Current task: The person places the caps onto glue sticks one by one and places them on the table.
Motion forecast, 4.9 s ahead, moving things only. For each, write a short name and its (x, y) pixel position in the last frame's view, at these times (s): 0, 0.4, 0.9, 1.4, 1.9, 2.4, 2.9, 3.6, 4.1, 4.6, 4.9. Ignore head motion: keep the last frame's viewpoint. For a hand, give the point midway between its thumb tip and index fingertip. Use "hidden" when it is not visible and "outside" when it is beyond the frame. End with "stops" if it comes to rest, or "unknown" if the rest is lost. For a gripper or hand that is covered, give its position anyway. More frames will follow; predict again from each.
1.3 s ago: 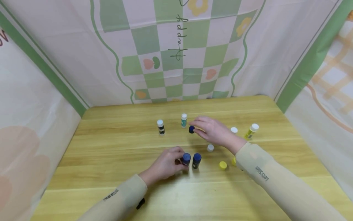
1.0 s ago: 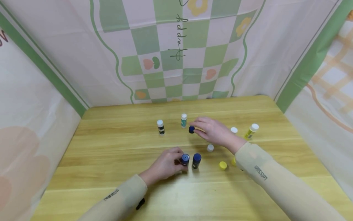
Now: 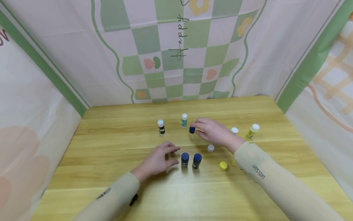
dark blue cap: (192, 130) (192, 130) (192, 130) (192, 130) (192, 130) (192, 129) (193, 130) (195, 134) stops
left hand: (187, 155) (175, 141) (167, 130) (170, 130) (171, 130) (171, 130) (172, 130) (172, 130) (172, 129) (175, 130) (176, 130)
right hand: (199, 130) (199, 131) (199, 132) (199, 133) (199, 135) (199, 136) (201, 135) stops

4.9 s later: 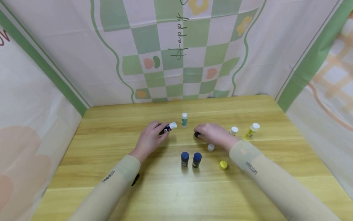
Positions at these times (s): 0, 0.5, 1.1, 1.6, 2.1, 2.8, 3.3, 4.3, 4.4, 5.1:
dark blue glue stick: (168, 128) (168, 129) (168, 128) (168, 128) (169, 128) (170, 128) (172, 130) stops
dark blue cap: (197, 134) (194, 130) (191, 127) (190, 127) (188, 127) (184, 127) (184, 128) stops
left hand: (176, 129) (176, 130) (176, 130) (176, 130) (177, 130) (178, 129) (180, 130) (182, 132) stops
right hand: (204, 135) (201, 132) (199, 130) (199, 130) (197, 130) (194, 131) stops

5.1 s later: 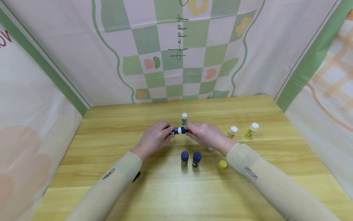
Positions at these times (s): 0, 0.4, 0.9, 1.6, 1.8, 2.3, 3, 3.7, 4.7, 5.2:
dark blue glue stick: (174, 131) (175, 131) (175, 131) (176, 131) (176, 131) (176, 132) (176, 133) (177, 134) (173, 136) (173, 143)
dark blue cap: (184, 130) (183, 130) (184, 131) (184, 131) (184, 131) (184, 132) (183, 133) (183, 133) (178, 134) (175, 139)
left hand: (183, 132) (182, 132) (183, 132) (183, 131) (183, 131) (184, 132) (184, 132) (185, 132) (185, 136) (184, 143)
right hand: (193, 133) (193, 133) (192, 133) (192, 133) (192, 133) (192, 133) (191, 134) (192, 135) (187, 135) (191, 129)

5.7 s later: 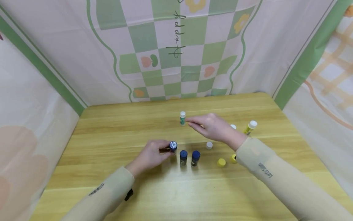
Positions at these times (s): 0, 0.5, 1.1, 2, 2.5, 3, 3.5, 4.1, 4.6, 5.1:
dark blue glue stick: (173, 149) (173, 156) (174, 157) stops
dark blue cap: (173, 145) (173, 151) (173, 153) stops
left hand: (183, 151) (182, 156) (183, 158) (181, 159) (176, 137) (180, 120) (184, 115) (188, 113) (189, 113) (190, 116)
right hand: (195, 123) (203, 125) (206, 131) (209, 137) (209, 141) (209, 143) (208, 143) (208, 144) stops

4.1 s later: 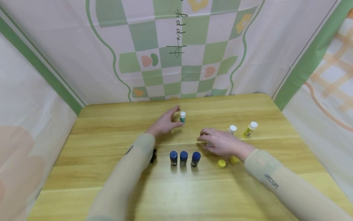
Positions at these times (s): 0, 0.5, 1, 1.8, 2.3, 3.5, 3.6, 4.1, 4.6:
green glue stick: (183, 118) (183, 119) (182, 120) (179, 122) (175, 122) (168, 123) (168, 124) (169, 125) (172, 127)
left hand: (189, 114) (190, 114) (190, 116) (189, 125) (185, 125) (179, 125) (178, 126) (178, 128) (179, 129)
right hand: (208, 145) (208, 146) (208, 147) (209, 149) (210, 149) (210, 139) (209, 138) (208, 135) (208, 134)

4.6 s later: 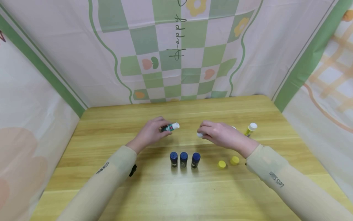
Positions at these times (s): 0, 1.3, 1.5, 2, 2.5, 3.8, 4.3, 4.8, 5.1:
green glue stick: (172, 128) (174, 129) (175, 129) (175, 130) (177, 131) stops
white cap: (200, 134) (197, 134) (197, 133) (195, 132) (194, 131) (189, 130) stops
left hand: (179, 130) (182, 132) (182, 132) (183, 132) (185, 132) (187, 133) stops
right hand: (207, 135) (205, 135) (205, 135) (203, 134) (202, 133) (198, 134) stops

